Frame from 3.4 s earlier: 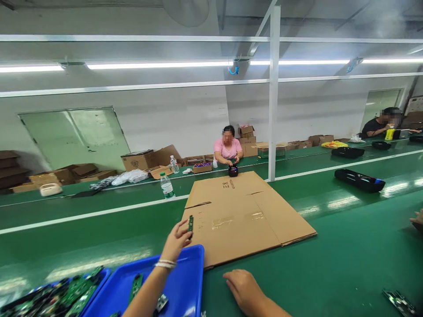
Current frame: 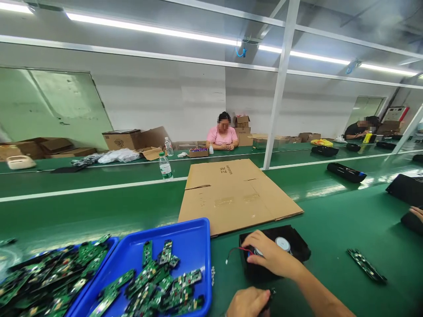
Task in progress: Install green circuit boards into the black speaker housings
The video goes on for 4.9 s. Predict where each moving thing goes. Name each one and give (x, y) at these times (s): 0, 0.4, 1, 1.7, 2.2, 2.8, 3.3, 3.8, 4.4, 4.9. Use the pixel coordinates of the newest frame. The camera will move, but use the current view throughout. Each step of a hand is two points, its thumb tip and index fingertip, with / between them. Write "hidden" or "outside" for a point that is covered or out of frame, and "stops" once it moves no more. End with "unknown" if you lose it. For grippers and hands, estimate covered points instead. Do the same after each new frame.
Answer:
green circuit board: hidden (231, 234) (232, 236) (232, 239) (234, 240) (234, 241) (233, 243) (228, 247) (234, 255) (236, 252)
black speaker housing: (274, 253) (280, 252) (280, 252) (280, 252) (280, 252) (280, 252) (280, 252) (278, 256) (257, 263) (258, 262)
right hand: (248, 261)/(243, 250) (228, 252)/(233, 257) (247, 230)/(247, 235) (242, 248)/(242, 253) (242, 240)/(241, 244) (242, 239)/(243, 246) (238, 241)/(237, 249) (280, 273)/(275, 269) (258, 255)/(252, 260) unknown

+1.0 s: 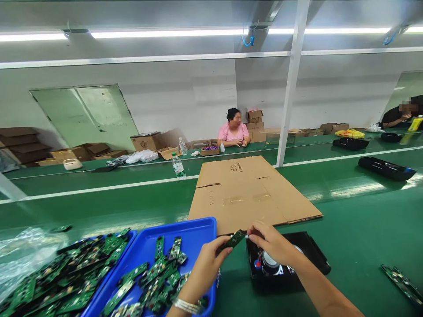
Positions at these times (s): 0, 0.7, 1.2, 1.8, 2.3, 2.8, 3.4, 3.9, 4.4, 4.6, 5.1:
green circuit board: (235, 240) (234, 243) (237, 244) (236, 245) (236, 247) (230, 251) (236, 260) (239, 257) (241, 258) (242, 259) (245, 262)
black speaker housing: (287, 262) (287, 262) (287, 262) (287, 262) (287, 262) (287, 265) (263, 270) stops
left hand: (232, 247)/(239, 240) (230, 246)/(237, 237) (237, 247)/(232, 231) (235, 246)/(233, 236) (235, 247)/(233, 240) (229, 254)/(234, 246) (235, 254)/(235, 245) (238, 253)/(237, 243) (239, 254)/(239, 244) (239, 256)/(239, 246) (244, 260)/(244, 250)
right hand: (250, 235)/(250, 240) (244, 254)/(244, 260) (245, 245)/(244, 249) (245, 244)/(246, 252) (241, 246)/(240, 253) (290, 283)/(283, 278) (264, 262)/(257, 266) unknown

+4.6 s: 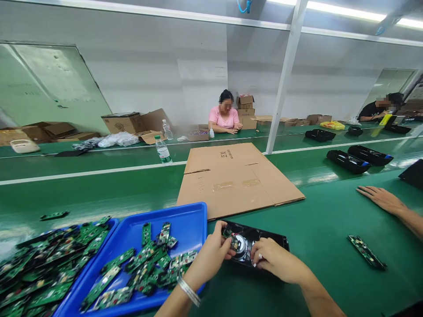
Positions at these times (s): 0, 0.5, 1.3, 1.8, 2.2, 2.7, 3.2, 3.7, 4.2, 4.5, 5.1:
green circuit board: (232, 240) (235, 242) (239, 245) (242, 248) (242, 248) (241, 248) (234, 239) (238, 244) (238, 246) (240, 247) (246, 247)
left hand: (230, 237)/(229, 228) (235, 240)/(235, 231) (235, 246)/(238, 238) (237, 251)/(245, 244) (237, 250)/(244, 243) (236, 247)/(243, 242) (233, 238)/(236, 230) (235, 241)/(238, 234) (233, 241)/(234, 221) (234, 246)/(239, 224) (237, 251)/(250, 233)
right hand: (258, 262)/(253, 270) (248, 248)/(246, 252) (247, 246)/(250, 256) (247, 246)/(249, 257) (246, 245)/(249, 256) (246, 248)/(241, 248) (251, 246)/(247, 235) (248, 248)/(245, 253) (247, 250)/(243, 256) (245, 252)/(244, 259) (249, 253)/(244, 245)

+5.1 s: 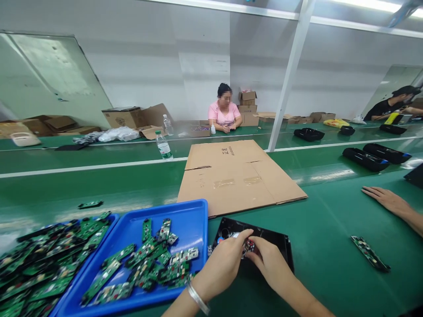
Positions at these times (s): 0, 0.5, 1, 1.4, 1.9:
green circuit board: (247, 246) (247, 245) (239, 239) hidden hidden
black speaker housing: (253, 245) (253, 245) (253, 245) (341, 203) (381, 225)
left hand: (239, 250)/(252, 232) (239, 243)/(246, 236) (240, 243)/(236, 222) (260, 268)/(262, 252) (261, 268)/(261, 261)
right hand: (250, 251)/(245, 243) (250, 250)/(246, 240) (260, 270)/(254, 230) (340, 218)/(346, 203) (343, 212)/(347, 202)

